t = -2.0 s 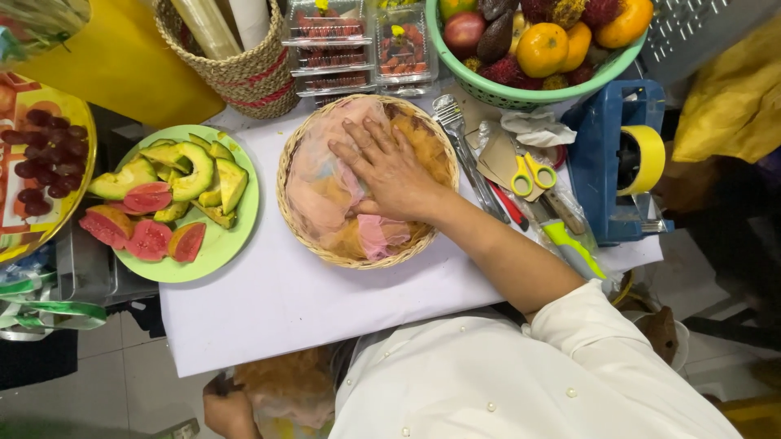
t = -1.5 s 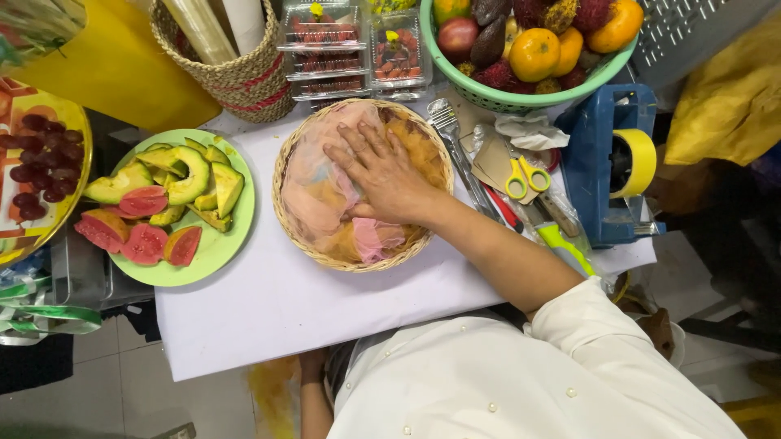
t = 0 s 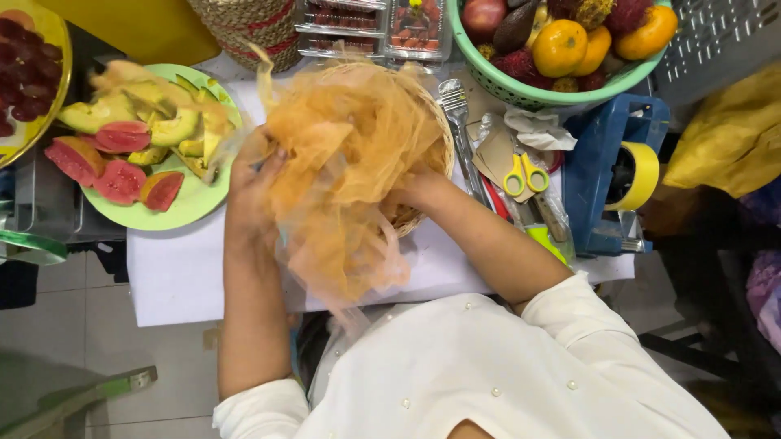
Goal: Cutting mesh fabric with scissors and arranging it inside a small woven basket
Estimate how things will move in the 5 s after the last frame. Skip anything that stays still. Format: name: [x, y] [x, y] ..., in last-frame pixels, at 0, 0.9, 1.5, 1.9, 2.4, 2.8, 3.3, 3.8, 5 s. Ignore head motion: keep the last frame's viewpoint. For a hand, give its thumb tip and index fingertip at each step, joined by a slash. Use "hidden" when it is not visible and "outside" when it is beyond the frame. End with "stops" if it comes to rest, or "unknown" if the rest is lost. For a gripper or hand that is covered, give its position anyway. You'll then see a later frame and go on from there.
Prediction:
bunch of orange and pink mesh fabric: [342, 165] [351, 162] [363, 156] [351, 168] [353, 172] [361, 182] [366, 160] [368, 150] [355, 179]
left hand: [283, 150]/[278, 126] [316, 112]/[317, 94] [352, 134]/[333, 131] [329, 123]/[328, 118] [334, 139]/[299, 100] [339, 140]/[324, 129] [298, 135]/[307, 129] [333, 151]/[321, 118] [301, 164]/[305, 141]
right hand: [347, 157]/[353, 95] [376, 187]/[366, 123] [385, 118]/[395, 68] [354, 169]/[340, 108] [362, 163]/[343, 125] [357, 144]/[350, 120] [418, 105]/[410, 89] [413, 81]/[396, 44] [362, 150]/[357, 126]

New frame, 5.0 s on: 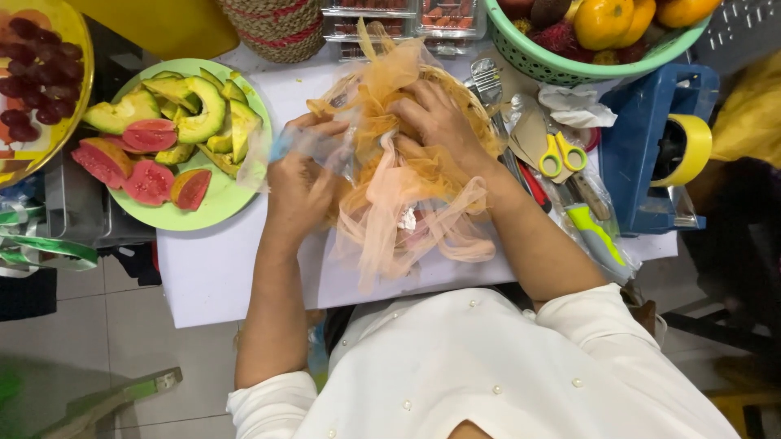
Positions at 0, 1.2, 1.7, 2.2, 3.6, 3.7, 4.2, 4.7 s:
left hand: [343, 150]/[345, 126] [247, 334]/[256, 325] [377, 235]/[407, 213] [397, 215]/[400, 202] [421, 225]/[424, 235] [423, 223]/[432, 235] [450, 242]/[433, 243] [440, 282]/[432, 231]
right hand: [395, 135]/[389, 110] [400, 134]/[392, 111] [399, 137]/[393, 110] [401, 138]/[392, 109] [434, 133]/[418, 113] [433, 129]/[417, 112] [418, 134]/[411, 114] [395, 191]/[390, 123]

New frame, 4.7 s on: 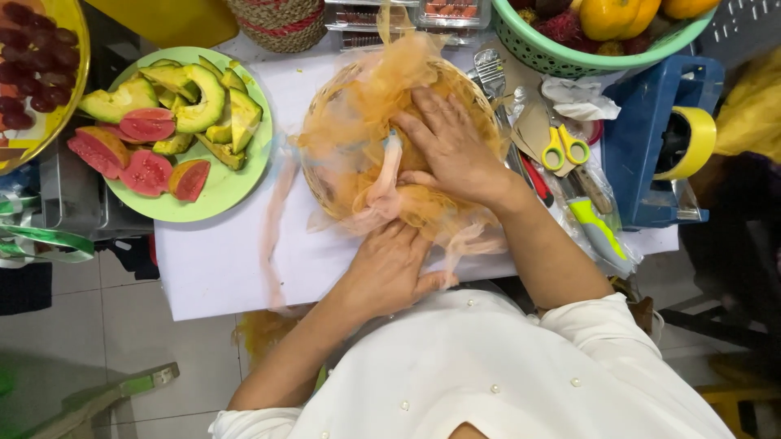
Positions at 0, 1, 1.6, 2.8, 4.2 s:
bunch of orange and pink mesh fabric: [393, 144] [405, 142] [417, 143] [419, 141] [410, 128]
left hand: [442, 275]/[435, 224] [432, 186]/[400, 95] [421, 183]/[393, 90] [426, 181]/[392, 94] [417, 180]/[391, 96]
right hand: [398, 183]/[393, 115] [405, 147]/[416, 95] [431, 246]/[408, 238] [403, 265]/[424, 231] [398, 263]/[397, 231]

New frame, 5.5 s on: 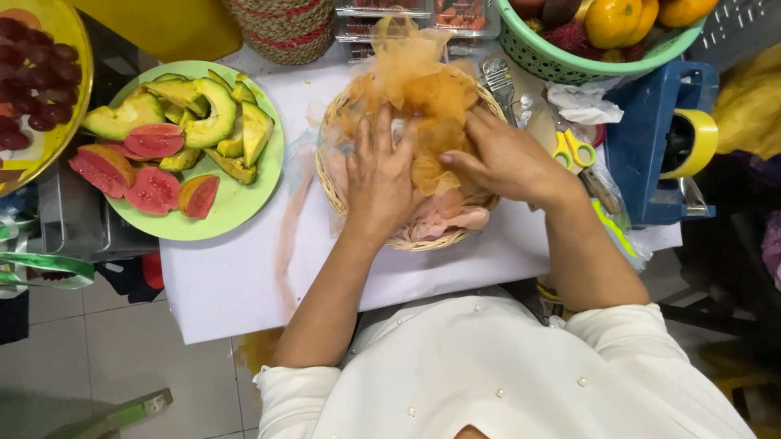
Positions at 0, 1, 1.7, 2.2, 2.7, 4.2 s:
bunch of orange and pink mesh fabric: [421, 140] [419, 161] [413, 156] [413, 158] [415, 158] [420, 160]
left hand: [435, 182]/[420, 121] [441, 187]/[396, 111] [429, 190]/[383, 107] [343, 221]/[329, 194] [304, 246]/[306, 233] [371, 136]/[363, 94]
right hand: [446, 152]/[462, 133] [384, 94]/[395, 111] [386, 186]/[384, 100] [399, 187]/[387, 109] [399, 190]/[388, 109] [402, 190]/[382, 134]

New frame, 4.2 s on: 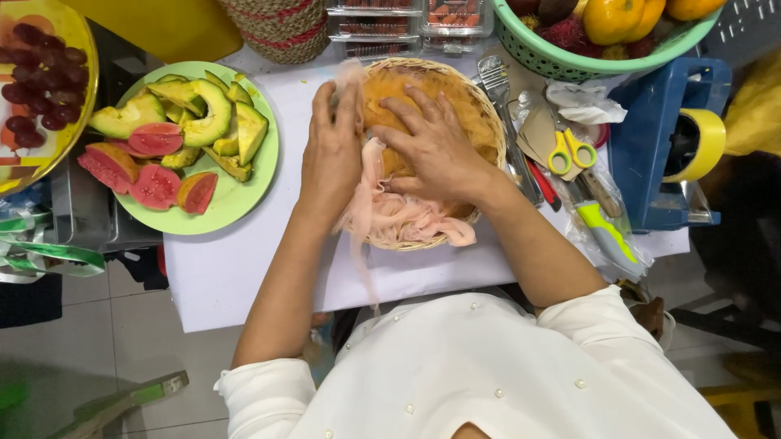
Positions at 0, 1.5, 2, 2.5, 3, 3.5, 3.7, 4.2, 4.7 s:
left hand: [361, 134]/[351, 93] [368, 271]/[357, 265] [379, 252]/[363, 209] [329, 231]/[327, 215] [326, 190]/[323, 174] [341, 221]/[350, 220] [360, 217]/[359, 218] [363, 200]/[355, 203] [362, 204]/[360, 210]
right hand: [391, 188]/[370, 132] [377, 182]/[364, 103] [376, 180]/[364, 102] [376, 183]/[366, 104] [379, 183]/[366, 104] [377, 185]/[365, 105] [379, 183]/[366, 105] [372, 184]/[365, 107] [377, 193]/[366, 108]

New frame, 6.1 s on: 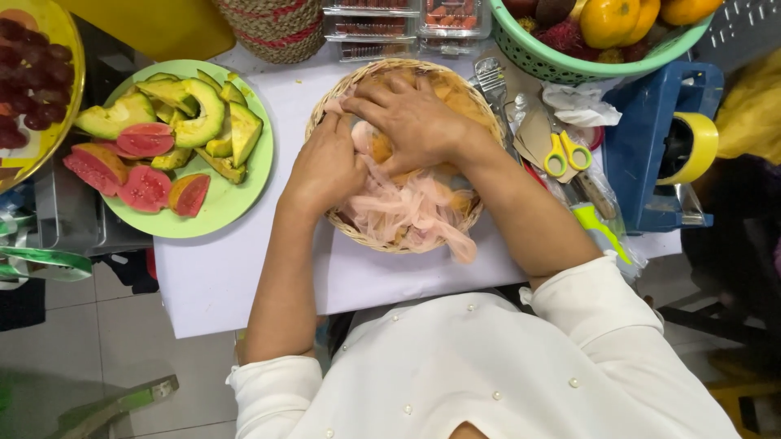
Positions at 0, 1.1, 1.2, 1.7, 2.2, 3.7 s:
left hand: [354, 155]/[352, 109] [372, 149]/[349, 89] [369, 152]/[356, 98] [360, 150]/[367, 91] [385, 142]/[373, 102] [391, 141]/[383, 91]
right hand: [372, 175]/[342, 103] [377, 161]/[388, 75] [379, 162]/[378, 70] [381, 160]/[365, 84] [405, 134]/[416, 80] [431, 124]/[439, 88]

